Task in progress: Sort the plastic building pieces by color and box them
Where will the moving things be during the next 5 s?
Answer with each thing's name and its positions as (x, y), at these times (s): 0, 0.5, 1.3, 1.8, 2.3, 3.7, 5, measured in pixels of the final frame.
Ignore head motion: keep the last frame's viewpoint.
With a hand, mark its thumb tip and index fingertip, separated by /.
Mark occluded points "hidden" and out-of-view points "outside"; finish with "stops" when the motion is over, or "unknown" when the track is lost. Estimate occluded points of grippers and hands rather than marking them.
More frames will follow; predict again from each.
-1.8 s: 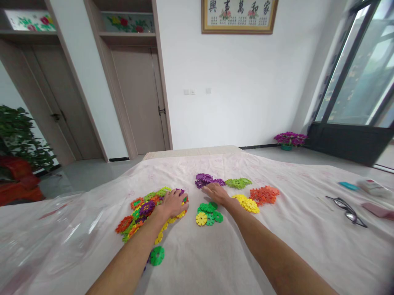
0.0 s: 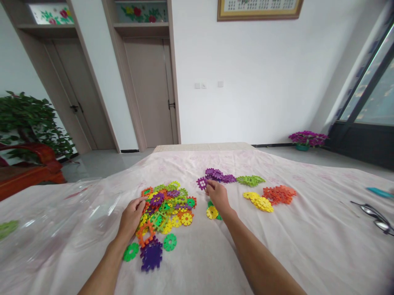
purple gear piece: (201, 183) (221, 189) (221, 189) (221, 189) (211, 189) stops
lime green frame piece: (182, 200) (183, 200) (231, 178) (240, 177) stops
green gear piece: (191, 202) (191, 202) (191, 202) (191, 202) (191, 202) (214, 207) hidden
right hand: (208, 185)/(205, 182) (186, 204)/(183, 196) (236, 181)/(233, 179) (225, 189)/(226, 191) (208, 192)/(206, 188) (216, 219)/(210, 207) (203, 205)/(198, 198)

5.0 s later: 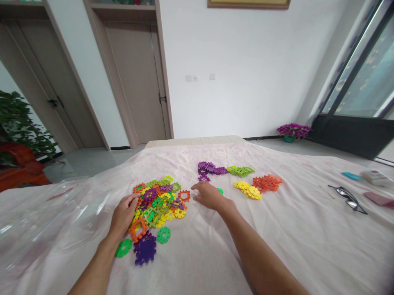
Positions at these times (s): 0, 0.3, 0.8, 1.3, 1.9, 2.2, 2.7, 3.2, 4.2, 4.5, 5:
orange square frame piece: (184, 196) (182, 197) (210, 175) (253, 175) (245, 184) (245, 184) (245, 184) (245, 184) (245, 184) (246, 184) (248, 185)
right hand: (195, 197)/(191, 190) (186, 203)/(186, 201) (218, 174)/(216, 181) (260, 175)/(261, 170) (248, 183)/(246, 182) (255, 183)/(260, 175) (257, 174)/(266, 169) (238, 174)/(245, 165) (200, 176)/(207, 164) (217, 175)/(214, 171) (251, 185)/(246, 183)

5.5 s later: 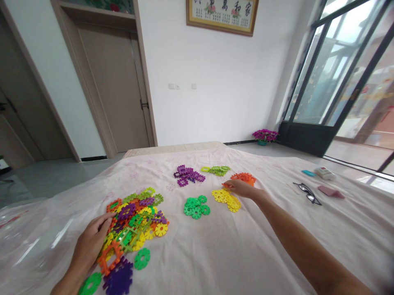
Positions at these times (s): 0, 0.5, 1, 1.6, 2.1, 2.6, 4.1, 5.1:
orange square frame piece: (227, 186) (235, 182) hidden hidden hidden hidden hidden hidden
small purple piece: (160, 219) (160, 219) (160, 219) (160, 219) (160, 219) (181, 183) hidden hidden
yellow gear piece: (161, 229) (161, 229) (161, 229) (161, 229) (161, 229) (161, 229) (207, 187) hidden
pile of yellow gear pieces: (227, 199) (227, 199) (223, 196) (218, 195) stops
right hand: (228, 188)/(224, 186) (232, 184)/(241, 175) (225, 195)/(228, 184) (192, 217)/(188, 199) (163, 217)/(164, 204) (176, 194)/(175, 191) (211, 181)/(209, 182) (169, 209)/(167, 211)

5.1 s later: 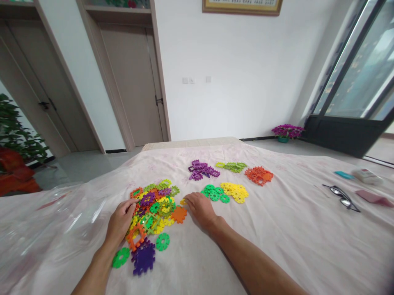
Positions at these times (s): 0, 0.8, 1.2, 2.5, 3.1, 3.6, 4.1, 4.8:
solid orange square piece: (179, 215) (179, 215) (179, 211) (251, 181) stops
lime green frame piece: hidden hidden hidden hidden hidden hidden (184, 202) (231, 169)
solid dark purple square piece: (143, 258) (143, 258) (143, 258) (143, 258) (157, 236) (172, 216) stops
right hand: (186, 200)/(184, 202) (200, 191)/(195, 190) (178, 217)/(179, 212) (207, 191)/(203, 185) (195, 205)/(193, 195) (187, 207)/(182, 193) (185, 206)/(185, 203) (229, 171)/(225, 174)

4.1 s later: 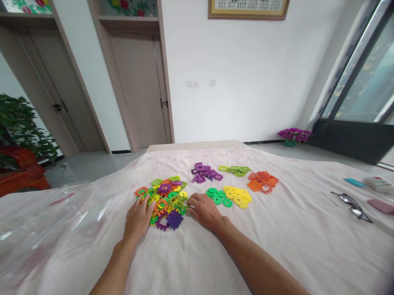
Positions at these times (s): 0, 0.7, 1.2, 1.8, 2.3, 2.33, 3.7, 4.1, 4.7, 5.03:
lime green frame piece: (187, 205) (234, 173) stops
solid dark purple square piece: (174, 220) (174, 220) (174, 220) (174, 221) (191, 197) (192, 196) (209, 180) stops
left hand: (152, 203)/(149, 195) (153, 203)/(151, 195) (152, 203)/(151, 196) (152, 202)/(149, 194) (152, 202)/(150, 195) (152, 202)/(150, 195) (138, 201)/(136, 192) (144, 198)/(132, 191) (142, 197)/(141, 200) (137, 200)/(140, 199)
right hand: (187, 209)/(187, 206) (232, 174)/(228, 178) (209, 189)/(206, 185) (172, 236)/(169, 214) (194, 193)/(196, 204) (196, 190)/(197, 202) (192, 205)/(185, 203) (191, 205)/(185, 203) (192, 205)/(185, 203) (189, 210)/(181, 206)

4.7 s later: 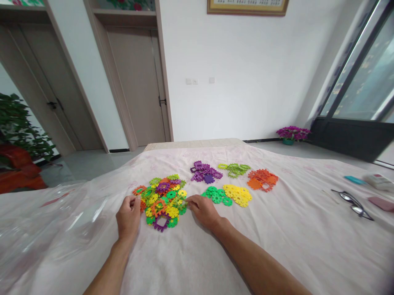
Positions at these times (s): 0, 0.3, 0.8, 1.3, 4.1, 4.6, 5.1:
purple square frame piece: (161, 221) (161, 221) (162, 224) (170, 217) hidden hidden hidden
left hand: (140, 197)/(139, 200) (134, 200)/(138, 198) (134, 204)/(140, 201) (135, 202)/(140, 198) (138, 203)/(141, 197) (136, 203)/(140, 197) (134, 205)/(138, 196)
right hand: (191, 204)/(184, 203) (188, 210)/(180, 206) (171, 236)/(164, 230) (178, 216)/(176, 217) (200, 198)/(194, 194) (190, 211)/(182, 202) (187, 209)/(186, 210)

